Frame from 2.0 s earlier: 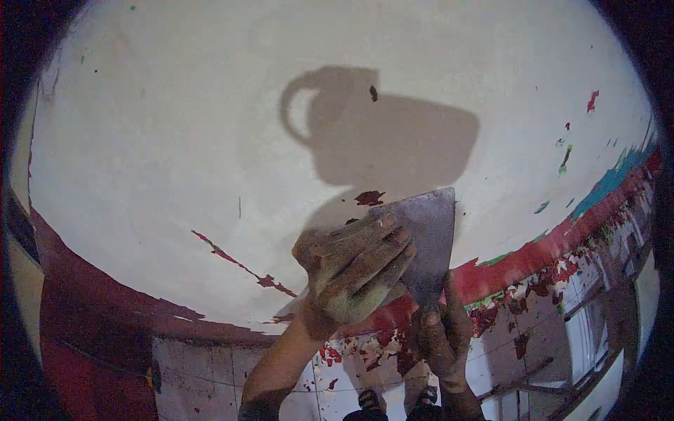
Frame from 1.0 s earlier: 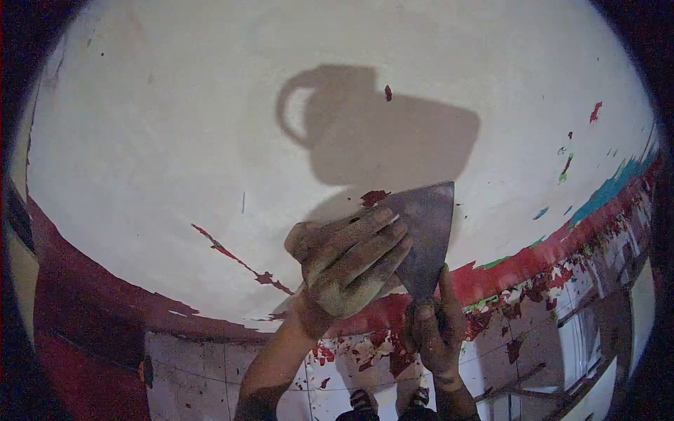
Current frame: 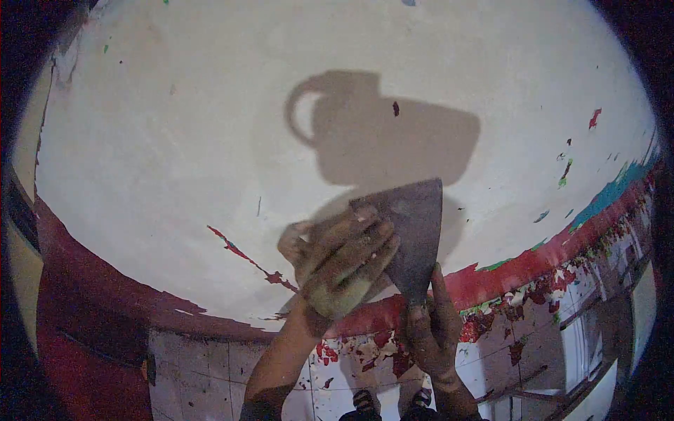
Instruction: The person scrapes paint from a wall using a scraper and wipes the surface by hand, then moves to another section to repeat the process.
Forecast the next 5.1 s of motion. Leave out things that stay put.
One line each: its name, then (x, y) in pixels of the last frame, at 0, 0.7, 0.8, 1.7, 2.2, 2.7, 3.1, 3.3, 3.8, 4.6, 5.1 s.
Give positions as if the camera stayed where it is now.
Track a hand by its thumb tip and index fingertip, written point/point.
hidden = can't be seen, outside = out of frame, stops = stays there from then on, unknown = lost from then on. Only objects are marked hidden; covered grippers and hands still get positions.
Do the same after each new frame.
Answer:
metal paint scraper: (415, 253) (415, 252) (420, 264) (462, 204) (475, 178) (507, 97) (467, 365) (486, 357) (540, 323) (376, 301) (251, 261)
left hand: (381, 265)/(393, 244) (381, 266)/(394, 243) (384, 267)/(397, 243) (428, 219)/(446, 172) (435, 199)/(456, 137) (467, 106)/(487, 38) (422, 326)/(436, 303) (392, 209)/(379, 175) (301, 176)/(310, 94) (255, 323)/(251, 310) (223, 326)/(215, 316)
right hand: (416, 310)/(429, 270) (417, 312)/(429, 272) (420, 313)/(434, 271) (463, 289)/(475, 241) (476, 270)/(484, 220) (536, 200)/(520, 158) (458, 391)/(472, 371) (482, 392)/(496, 370) (534, 359)/(535, 345) (425, 352)/(417, 316) (309, 312)/(275, 272)

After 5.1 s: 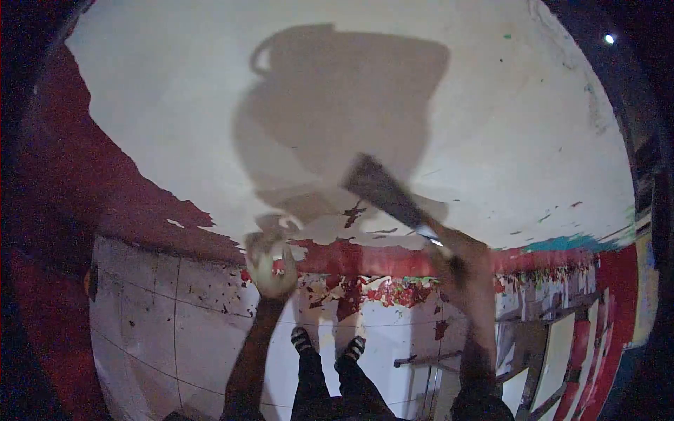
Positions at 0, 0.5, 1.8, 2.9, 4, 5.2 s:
metal paint scraper: (395, 202) (403, 203) (434, 217) (400, 265) (374, 261) (385, 262)
left hand: (285, 249)/(281, 238) (272, 150)/(264, 119) (277, 151)/(263, 117) (335, 246)/(340, 232) (359, 251)/(367, 250) (375, 257)/(379, 256)
right hand: (437, 248)/(433, 219) (441, 257)/(446, 226) (445, 263)/(451, 238) (395, 287)/(393, 280) (369, 280)/(379, 258) (381, 281)/(392, 262)

